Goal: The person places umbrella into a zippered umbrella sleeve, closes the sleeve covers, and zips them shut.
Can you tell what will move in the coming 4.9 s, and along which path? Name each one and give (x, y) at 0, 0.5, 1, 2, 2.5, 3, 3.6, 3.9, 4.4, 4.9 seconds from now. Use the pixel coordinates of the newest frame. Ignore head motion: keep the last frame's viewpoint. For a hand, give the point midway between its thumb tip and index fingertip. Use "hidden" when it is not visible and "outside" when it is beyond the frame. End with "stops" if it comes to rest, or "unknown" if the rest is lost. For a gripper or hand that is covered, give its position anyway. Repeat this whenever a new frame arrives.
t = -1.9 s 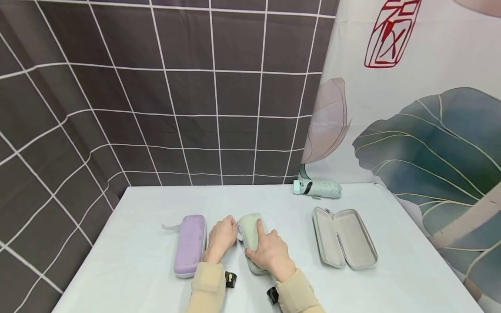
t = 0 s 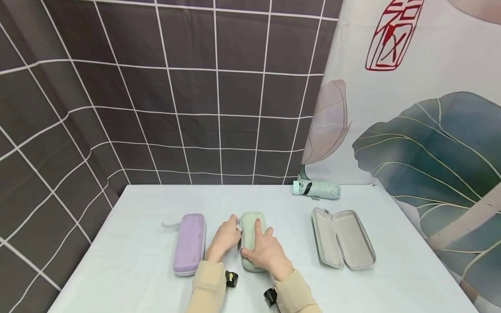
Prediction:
left hand: (241, 227) (242, 225) (238, 219) (256, 210) (294, 211) (315, 223) (322, 233) (318, 234) stops
right hand: (253, 236) (257, 229) (262, 227) (289, 205) (315, 183) (315, 178) (319, 184) (322, 189) stops

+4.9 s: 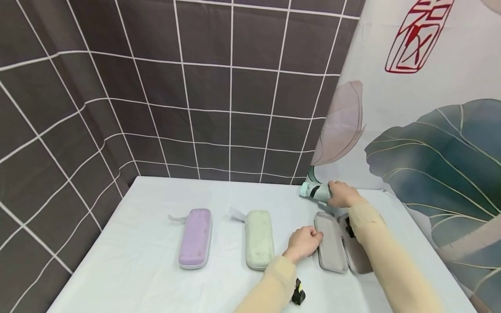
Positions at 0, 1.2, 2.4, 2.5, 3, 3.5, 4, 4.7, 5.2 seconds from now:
folded mint green umbrella: (323, 193) (361, 233) (358, 239) (359, 239) (360, 243) (361, 245) (361, 246) stops
pale green zippered umbrella case: (342, 243) (343, 243) (344, 243) (345, 243) (346, 244) (346, 245) (347, 245) (350, 245) (354, 246)
left hand: (322, 239) (321, 239) (323, 239) (323, 239) (323, 239) (323, 239) (325, 239) (332, 232) (350, 233)
right hand: (334, 193) (373, 240) (368, 242) (368, 241) (371, 243) (375, 254) (376, 251) (384, 250) (382, 250)

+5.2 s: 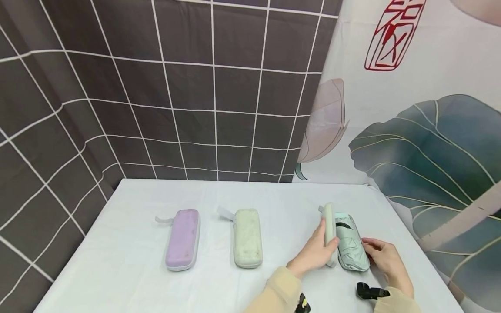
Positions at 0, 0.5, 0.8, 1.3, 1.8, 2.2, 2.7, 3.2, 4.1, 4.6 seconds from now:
pale green zippered umbrella case: (339, 240) (347, 240) (348, 240) (349, 240) (349, 241) (348, 241) (348, 241) (349, 241) (339, 238) (335, 236)
left hand: (336, 228) (357, 241) (361, 242) (365, 244) (366, 244) (340, 231) (334, 236) (334, 239) (323, 241) (314, 239)

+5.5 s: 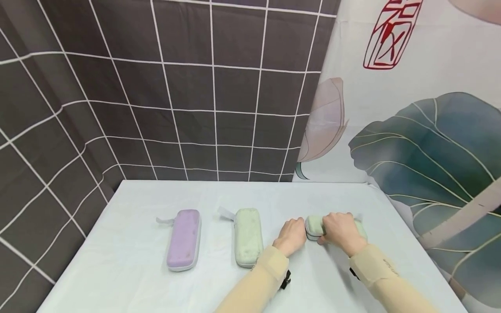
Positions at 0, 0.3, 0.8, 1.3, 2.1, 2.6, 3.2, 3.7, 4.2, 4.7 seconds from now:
pale green zippered umbrella case: (335, 229) (334, 228) (332, 229) (330, 229) (324, 231) stops
right hand: (328, 238) (325, 236) (330, 231) (333, 230) (324, 228) (322, 226) (322, 224) (319, 219) (329, 224) (329, 231)

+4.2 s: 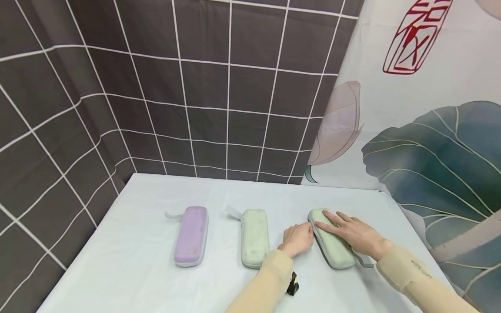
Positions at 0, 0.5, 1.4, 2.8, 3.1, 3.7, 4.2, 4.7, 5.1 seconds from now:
pale green zippered umbrella case: (331, 238) (331, 239) (328, 239) (323, 242) (323, 242) (322, 241) (320, 239) (317, 236) (317, 233)
left hand: (315, 235) (316, 235) (316, 237) (311, 241) (310, 242) (308, 242) (301, 243) (297, 243) (296, 243)
right hand: (338, 230) (338, 237) (333, 241) (331, 240) (330, 241) (329, 241) (326, 238) (324, 236) (323, 234)

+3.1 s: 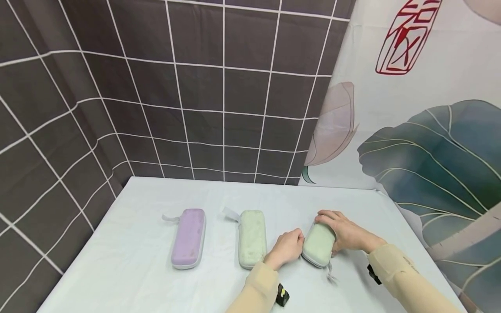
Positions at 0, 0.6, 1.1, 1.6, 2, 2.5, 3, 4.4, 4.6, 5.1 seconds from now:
pale green zippered umbrella case: (320, 242) (319, 241) (317, 239) (314, 237) (314, 233) (313, 233) (313, 229) (315, 230) (315, 231) (317, 233)
left hand: (307, 242) (305, 243) (298, 243) (294, 243) (293, 243) (292, 240) (292, 237) (293, 232) (293, 230) (298, 222)
right hand: (327, 241) (326, 241) (323, 238) (321, 236) (320, 234) (316, 235) (314, 231) (322, 232) (323, 233) (322, 236)

